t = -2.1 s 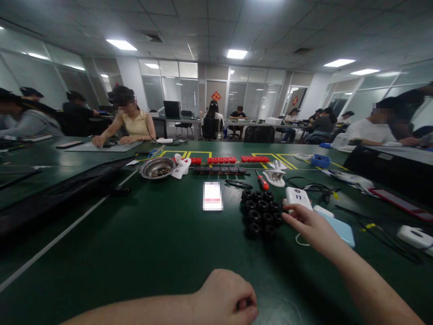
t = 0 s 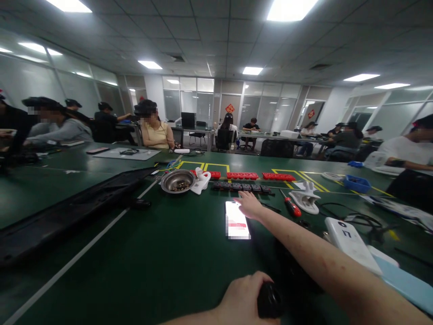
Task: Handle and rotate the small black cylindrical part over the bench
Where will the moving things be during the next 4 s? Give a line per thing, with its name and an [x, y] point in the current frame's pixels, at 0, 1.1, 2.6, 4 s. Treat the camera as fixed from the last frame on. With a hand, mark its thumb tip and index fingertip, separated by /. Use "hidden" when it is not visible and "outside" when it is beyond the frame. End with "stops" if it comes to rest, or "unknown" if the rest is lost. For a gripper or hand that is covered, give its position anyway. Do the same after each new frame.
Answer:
black cylindrical plastic part: [269, 301] [272, 301] [272, 301] [259, 273]
left hand: outside/[274, 286] outside/[276, 290] outside/[276, 291] [259, 272]/[259, 276]
right hand: [237, 207]/[234, 199] [245, 211]/[238, 210] [248, 228]/[239, 228] [264, 275]/[258, 268]

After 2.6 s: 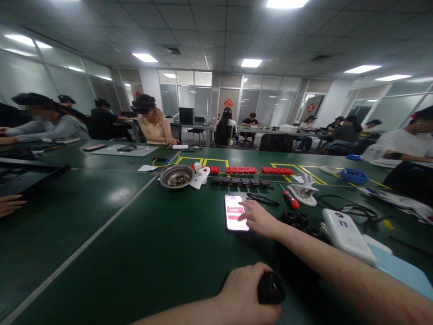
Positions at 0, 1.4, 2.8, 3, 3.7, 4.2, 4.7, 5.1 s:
black cylindrical plastic part: [271, 288] [258, 262] [250, 258] [244, 264] [252, 273] [249, 268] [248, 267] [250, 270]
left hand: [280, 314]/[274, 279] [257, 260]/[257, 265] [253, 256]/[249, 257] unknown
right hand: [247, 221]/[238, 221] [263, 263]/[257, 257] [251, 261]/[246, 257] [244, 278]/[242, 255] [254, 289]/[251, 261] [257, 285]/[255, 257] [258, 283]/[255, 256] [256, 275]/[253, 274]

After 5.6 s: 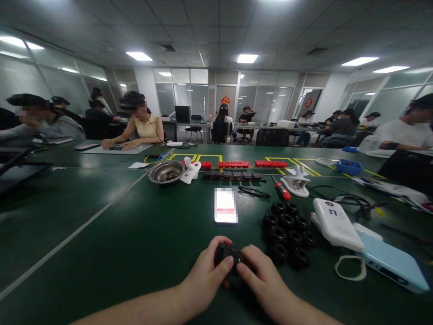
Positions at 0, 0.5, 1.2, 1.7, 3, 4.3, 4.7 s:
left hand: [230, 255]/[229, 245] [232, 257]/[226, 238] [232, 257]/[226, 238] [232, 256]/[225, 237] [232, 253]/[228, 238] [225, 247]/[224, 235] [232, 256]/[229, 241]
right hand: [235, 264]/[236, 268] [237, 258]/[234, 261] [237, 259]/[233, 258] [238, 258]/[232, 245] [242, 256]/[240, 248] [241, 263]/[238, 254] [239, 265]/[235, 253]

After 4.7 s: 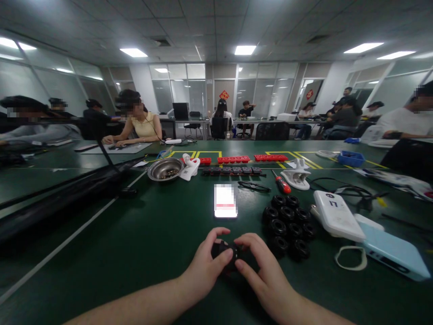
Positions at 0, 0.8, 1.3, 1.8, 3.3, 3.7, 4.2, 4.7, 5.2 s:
left hand: [232, 249]/[229, 235] [230, 246]/[228, 233] [228, 248]/[227, 234] [227, 246]/[226, 230] [229, 244]/[228, 234] [226, 242]/[223, 228] [225, 242]/[223, 228] [226, 241]/[224, 230] [227, 242]/[225, 231]
right hand: [238, 258]/[234, 246] [235, 259]/[231, 245] [233, 271]/[230, 247] [236, 259]/[231, 245] [236, 262]/[230, 239] [236, 253]/[236, 254] [238, 249]/[236, 252] [237, 258]/[231, 243] [237, 259]/[233, 244]

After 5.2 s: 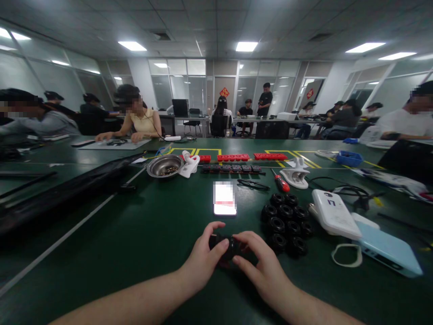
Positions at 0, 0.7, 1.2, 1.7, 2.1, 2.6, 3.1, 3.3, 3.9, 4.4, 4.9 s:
left hand: [227, 239]/[224, 228] [225, 237]/[222, 223] [231, 250]/[224, 221] [230, 248]/[224, 225] [226, 236]/[222, 223] [227, 242]/[221, 222] [229, 246]/[225, 227] [228, 239]/[226, 229] [227, 241]/[224, 228] [228, 247]/[224, 225] [229, 249]/[225, 227]
right hand: [235, 256]/[232, 241] [235, 256]/[230, 240] [236, 248]/[238, 254] [238, 246]/[239, 253] [232, 261]/[230, 248] [235, 255]/[232, 248] [232, 255]/[233, 254] [232, 261]/[231, 243] [235, 258]/[230, 238] [234, 256]/[233, 242] [234, 257]/[235, 241]

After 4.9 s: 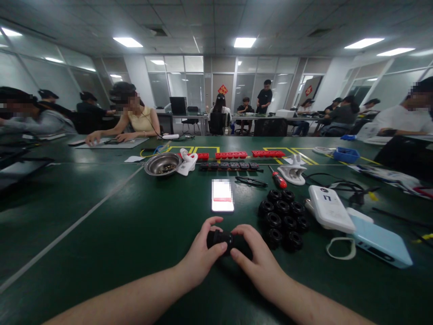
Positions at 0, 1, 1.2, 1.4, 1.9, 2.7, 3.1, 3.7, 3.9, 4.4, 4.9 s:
right hand: [231, 251]/[232, 236] [230, 258]/[231, 236] [229, 257]/[232, 240] [231, 253]/[231, 239] [233, 247]/[229, 236] [231, 258]/[227, 234] [228, 259]/[227, 238] [231, 253]/[227, 236] [232, 257]/[227, 234] [232, 251]/[227, 238] [228, 261]/[227, 236]

